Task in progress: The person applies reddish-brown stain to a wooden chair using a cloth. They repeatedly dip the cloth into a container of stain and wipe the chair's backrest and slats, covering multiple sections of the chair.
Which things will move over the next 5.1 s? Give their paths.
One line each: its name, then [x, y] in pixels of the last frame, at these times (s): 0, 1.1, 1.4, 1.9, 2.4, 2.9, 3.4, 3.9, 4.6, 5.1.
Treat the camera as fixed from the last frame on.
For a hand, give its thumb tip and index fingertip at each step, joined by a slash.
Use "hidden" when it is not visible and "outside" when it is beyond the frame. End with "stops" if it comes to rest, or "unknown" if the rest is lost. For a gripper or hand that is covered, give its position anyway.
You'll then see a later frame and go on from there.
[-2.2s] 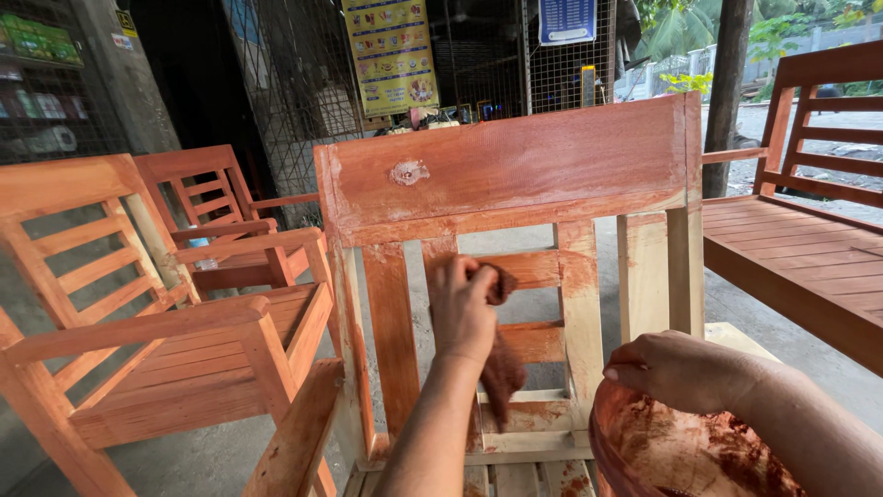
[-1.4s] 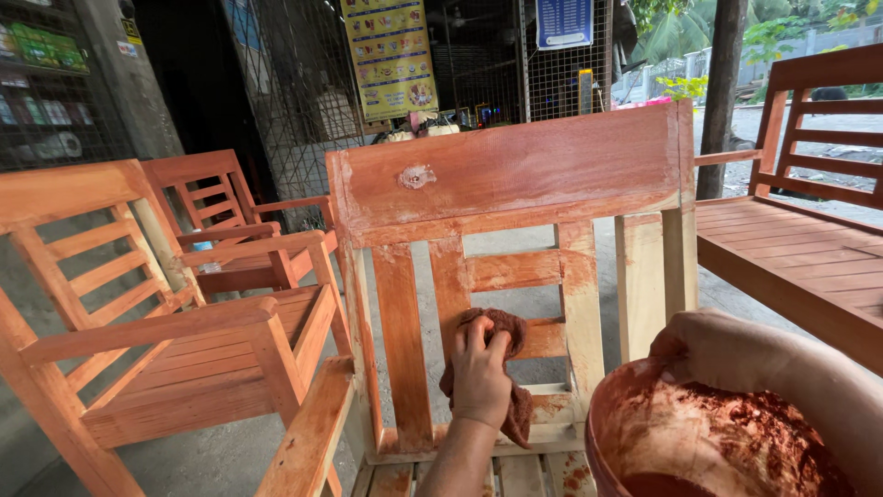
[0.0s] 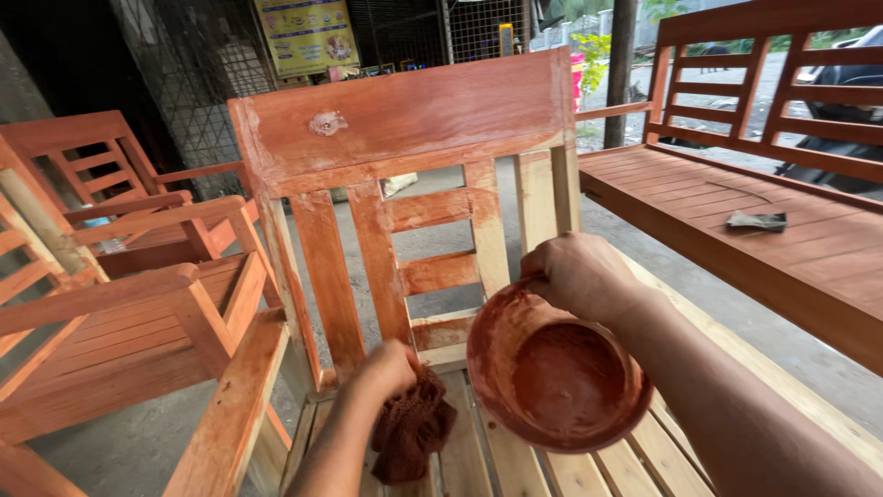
stained red plastic bucket: [559, 366] [555, 379] [567, 394] [561, 398] [571, 396] [563, 399] [557, 388] [562, 363] [567, 348] [591, 357]
dark red stain-soaked cloth: hidden hidden hidden hidden hidden hidden hidden [558, 366] [556, 346] [574, 272]
left hand: [416, 376]/[427, 366] [527, 398]/[524, 394] [579, 371]/[565, 332] [567, 355]/[567, 318] [596, 382]/[572, 319] [577, 398]/[551, 369] [596, 372]/[586, 350] [595, 348]/[578, 312] [570, 307]/[539, 304] [555, 235]/[571, 232]
right hand: [530, 287]/[525, 281] [561, 296]/[543, 275] [564, 306]/[552, 292] [559, 308]/[545, 295] [570, 308]/[552, 296] [557, 305]/[539, 294] [552, 301]/[540, 290] [565, 278]/[552, 266] [579, 254]/[565, 247] [604, 247]/[602, 241]

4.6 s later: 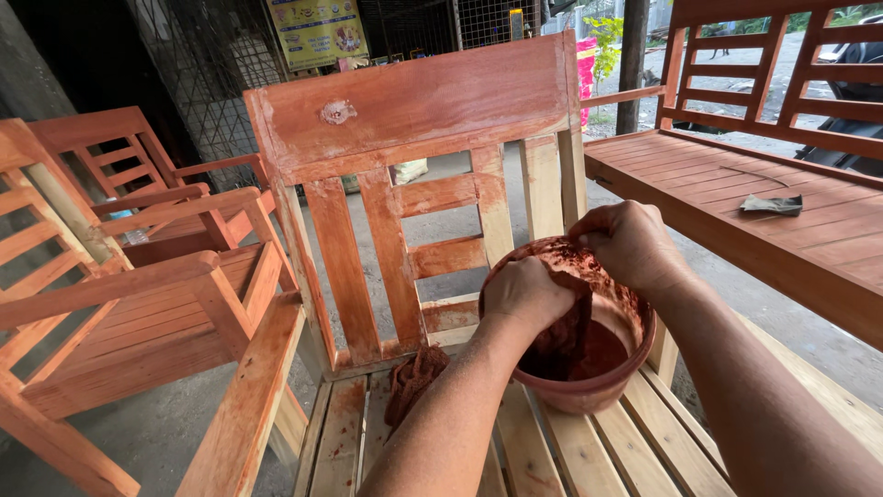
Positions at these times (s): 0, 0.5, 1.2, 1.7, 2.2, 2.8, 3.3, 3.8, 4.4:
stained red plastic bucket: [573, 329] [597, 337] stops
dark red stain-soaked cloth: [563, 329] [581, 256] [609, 230] [600, 238] [605, 246] [584, 230] [613, 219] [600, 231] [593, 227]
left hand: [577, 290]/[547, 288] [563, 220]/[579, 217] [616, 184]/[588, 182] [598, 181]/[592, 205] [590, 194]/[587, 215] [570, 145]/[538, 169] [585, 163]/[565, 183] [590, 176]/[580, 190] [596, 183]/[590, 206]
right hand: [586, 238]/[572, 231] [612, 232]/[609, 225] [633, 162]/[577, 181] [609, 170]/[586, 187] [594, 188]/[578, 197] [607, 181]/[568, 222] [653, 165]/[588, 196] [611, 162]/[581, 185] [610, 175]/[591, 187]

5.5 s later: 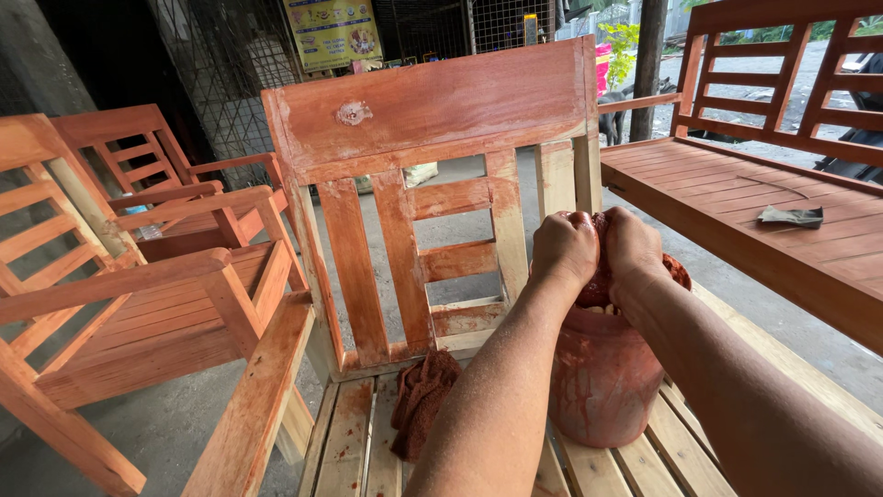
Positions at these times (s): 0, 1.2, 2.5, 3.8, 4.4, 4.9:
brown terry rag: [424, 402] [429, 412] [634, 172] hidden hidden hidden
dark red stain-soaked cloth: [596, 265] [425, 267] [455, 270] [458, 345] [460, 305] [442, 308]
left hand: [584, 203]/[586, 221] [431, 231]/[403, 231] [443, 239]/[421, 221] [426, 241]/[434, 236] [431, 248]/[417, 267] [395, 230]/[392, 248]
right hand: [608, 207]/[595, 220] [415, 384]/[374, 333] [688, 107]/[730, 98] [447, 241]/[438, 256] [478, 236]/[464, 246] [448, 260]/[425, 268]

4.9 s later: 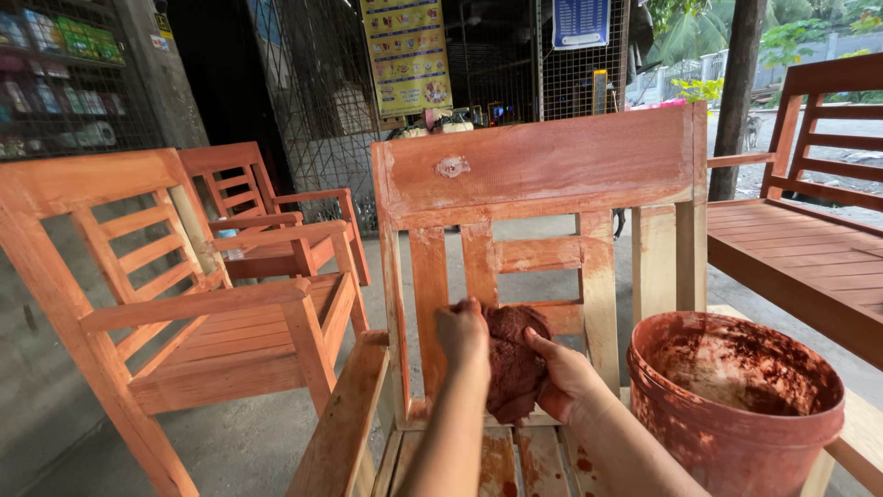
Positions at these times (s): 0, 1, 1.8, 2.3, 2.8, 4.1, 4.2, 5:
dark red stain-soaked cloth: [512, 362] [402, 182] [430, 182] [533, 176] [410, 163] [573, 160] [548, 162] [444, 193]
left hand: [469, 277]/[463, 293] [437, 176]/[402, 150] [430, 196]/[439, 157] [539, 197]/[553, 165] [430, 175]/[411, 138] [591, 175]/[609, 149] [560, 172]/[573, 153] [444, 198]/[452, 167]
right hand: [523, 314]/[498, 319] [585, 314]/[558, 312] [558, 295]/[540, 291] [601, 223]/[572, 229] [578, 224]/[555, 238] [633, 219]/[609, 235] [625, 221]/[600, 240] [596, 231]/[577, 253]

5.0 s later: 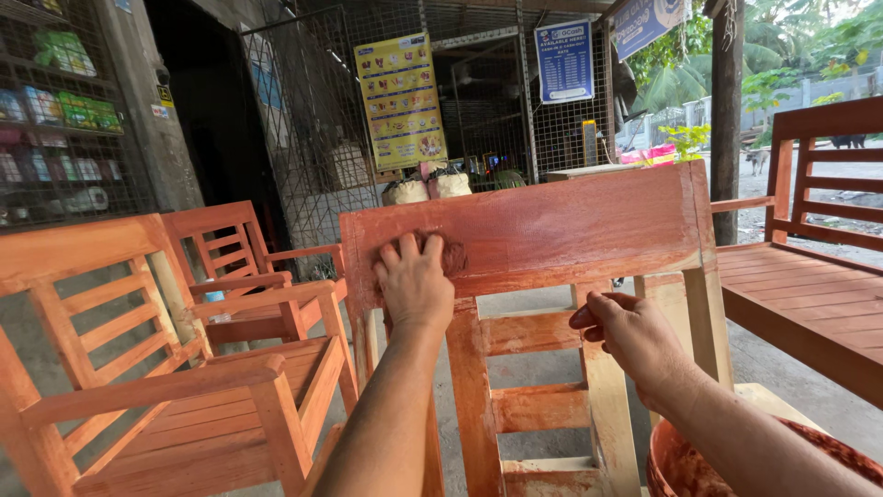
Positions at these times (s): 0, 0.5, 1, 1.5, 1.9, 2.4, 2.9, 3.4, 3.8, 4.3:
dark red stain-soaked cloth: [428, 258] [389, 240] [624, 233] [393, 224] [583, 171] [669, 245] [497, 267] [420, 272] [470, 318] [467, 310]
left hand: [428, 263]/[436, 230] [411, 231]/[361, 225] [635, 239]/[665, 226] [421, 215]/[371, 194] [618, 179]/[587, 130] [669, 281]/[698, 263] [507, 308]/[521, 272] [434, 300]/[439, 260] [479, 352]/[470, 305] [491, 340]/[466, 296]
right hand: [596, 295]/[577, 319] [621, 290]/[606, 319] [638, 288]/[622, 306] [674, 263]/[635, 282] [796, 180]/[697, 189] [790, 181]/[701, 199] [701, 206]/[630, 227] [680, 221]/[616, 243] [659, 241]/[602, 265] [622, 245]/[580, 275]

